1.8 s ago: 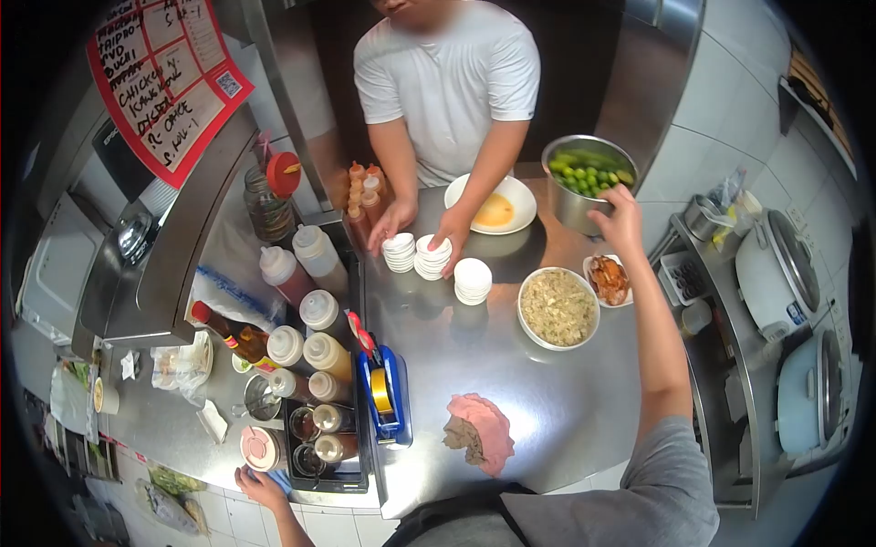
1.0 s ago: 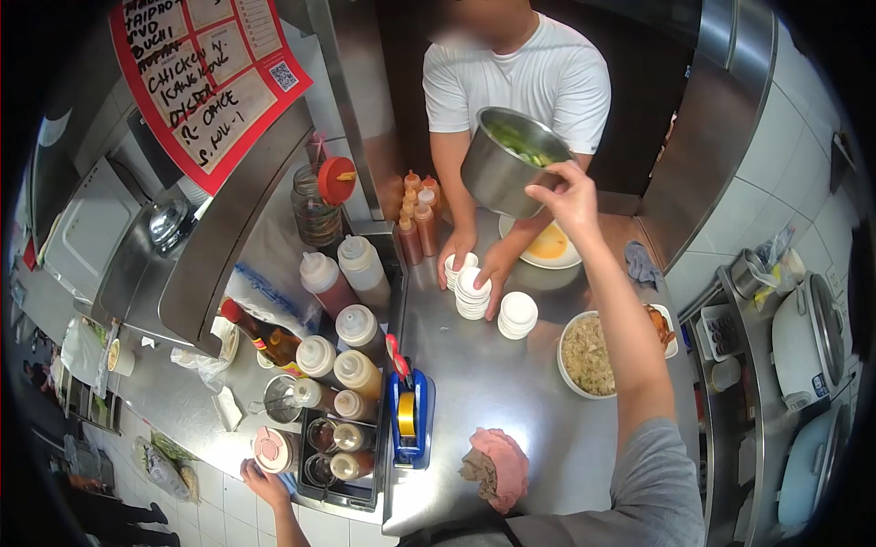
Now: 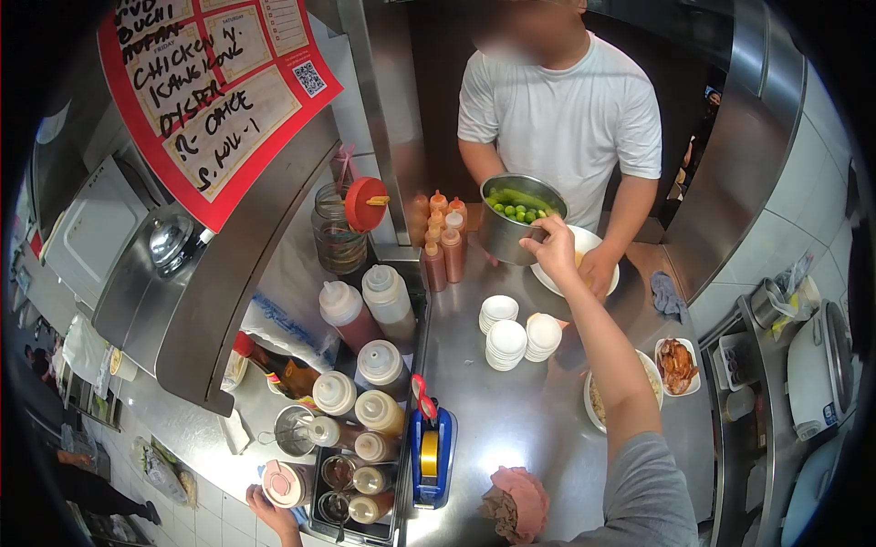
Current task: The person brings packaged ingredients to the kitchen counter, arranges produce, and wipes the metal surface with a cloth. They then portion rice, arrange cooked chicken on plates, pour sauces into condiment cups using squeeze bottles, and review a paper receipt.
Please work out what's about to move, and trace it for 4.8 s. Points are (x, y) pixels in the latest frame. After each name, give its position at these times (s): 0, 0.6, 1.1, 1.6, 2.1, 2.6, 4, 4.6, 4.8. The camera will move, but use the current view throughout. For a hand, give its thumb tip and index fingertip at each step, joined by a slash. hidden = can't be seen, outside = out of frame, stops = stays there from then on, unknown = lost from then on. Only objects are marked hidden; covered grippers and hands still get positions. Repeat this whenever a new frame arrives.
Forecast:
steel pot of green citrus: (521, 217) (506, 232) (498, 248) stops
stack of white sauce dishes: (498, 313) (498, 313) (498, 313) (498, 313) (490, 313) (441, 312) stops
stack of white sauce dishes: (505, 345) (505, 345) (495, 351) (496, 345) (440, 344) stops
stack of white sauce dishes: (542, 336) (542, 336) (542, 336) (542, 336) (542, 336) (542, 336) (542, 336) (471, 324) (471, 322)
right hand: (524, 245)/(534, 229) (507, 251)/(511, 237) (501, 366)/(484, 316) (497, 362)/(488, 319) (481, 301)/(489, 283) (428, 302)/(443, 295) (500, 323)/(526, 292) (463, 319)/(476, 297) (452, 358)/(445, 334)

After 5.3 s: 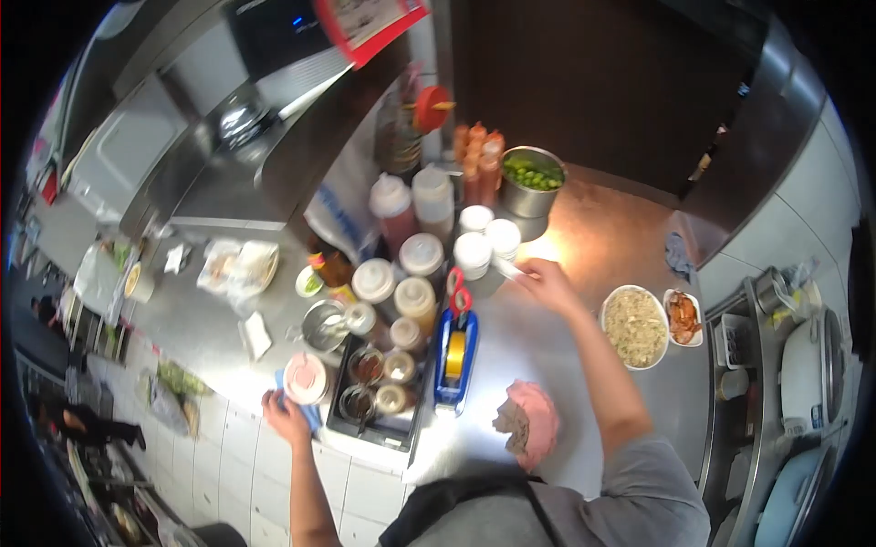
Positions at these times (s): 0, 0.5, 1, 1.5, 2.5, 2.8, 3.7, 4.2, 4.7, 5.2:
single white sauce dish: (508, 269) (606, 377) stops
large squeeze bottle of dark sauce: (423, 260) (423, 260) (419, 257) (471, 216) (627, 436) (629, 434) (620, 417) (436, 230) (424, 251) hidden
right hand: (516, 283)/(518, 278) (585, 391)/(593, 373) (424, 279)/(405, 238) (473, 232)/(519, 158) (610, 425)/(617, 413) (610, 422)/(617, 412) (606, 416)/(616, 380) (423, 244)/(451, 193) (420, 277)/(427, 224) (361, 362)/(342, 317)

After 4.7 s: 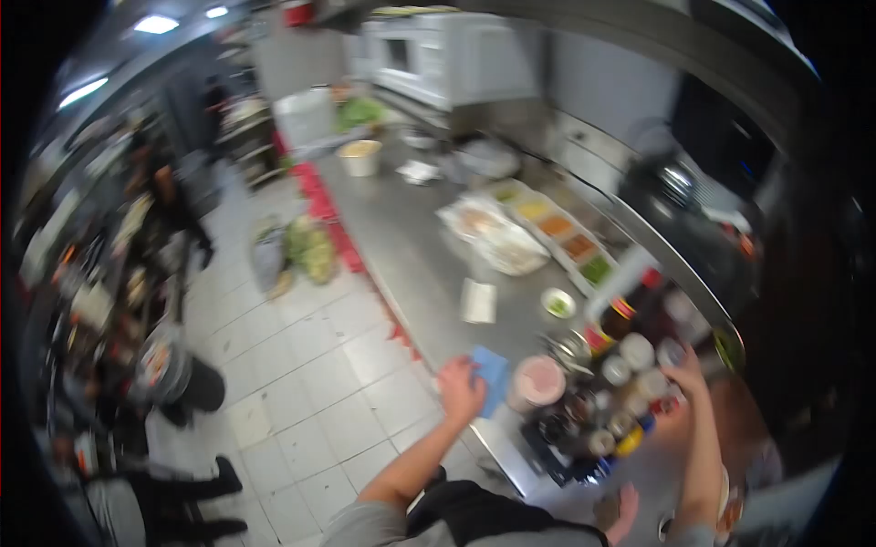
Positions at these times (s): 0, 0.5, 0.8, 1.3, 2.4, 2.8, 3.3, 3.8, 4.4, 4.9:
small squeeze bottle of reddish sauce: (613, 373) (613, 373) (615, 375) (768, 396) outside (711, 455) (624, 377) (616, 386) (616, 386) hidden
white paper receipt: (478, 301) (478, 301) (478, 301) (478, 301) (478, 301) (478, 301) (478, 301) (478, 301) (412, 353) (285, 477)
left hand: (476, 379)/(475, 367) (475, 380)/(473, 368) (475, 382)/(472, 370) (475, 379)/(473, 368) (477, 375)/(475, 365) (479, 378)/(478, 367) (479, 379)/(479, 368) (470, 347)/(465, 337) (403, 381)/(397, 373) (284, 480)/(286, 479)
right hand: (659, 372)/(677, 339) (611, 404)/(624, 365) (609, 397)/(622, 369) (786, 414)/(795, 369) outside (702, 465)/(722, 434) (617, 392)/(630, 360) (657, 439)/(674, 419) (547, 522)/(550, 516) (373, 448)/(372, 437)

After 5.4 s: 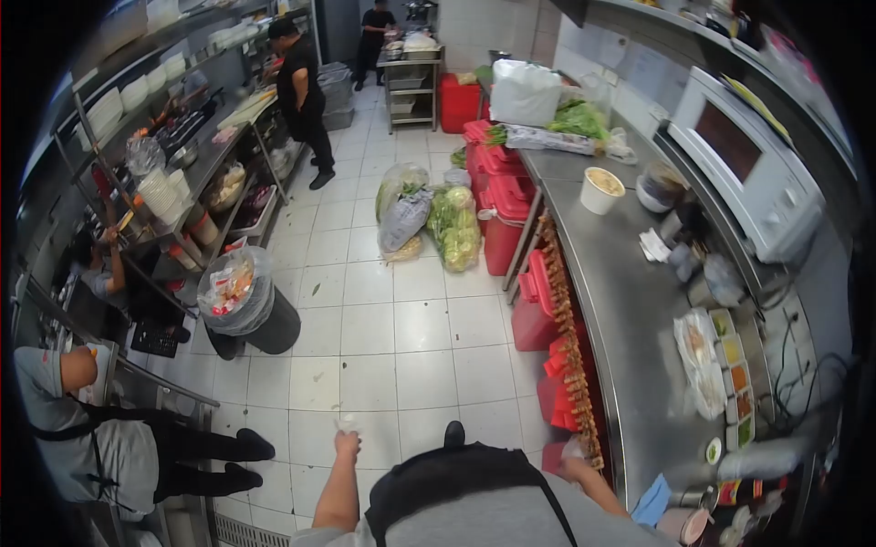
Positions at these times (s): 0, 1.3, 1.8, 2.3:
left hand: (353, 434)/(346, 429) (319, 273)/(309, 260) (396, 187)/(394, 184) (489, 179)/(495, 175)
right hand: (553, 471)/(556, 466) (454, 290)/(460, 290) (542, 172)/(557, 176) (612, 199)/(611, 206)

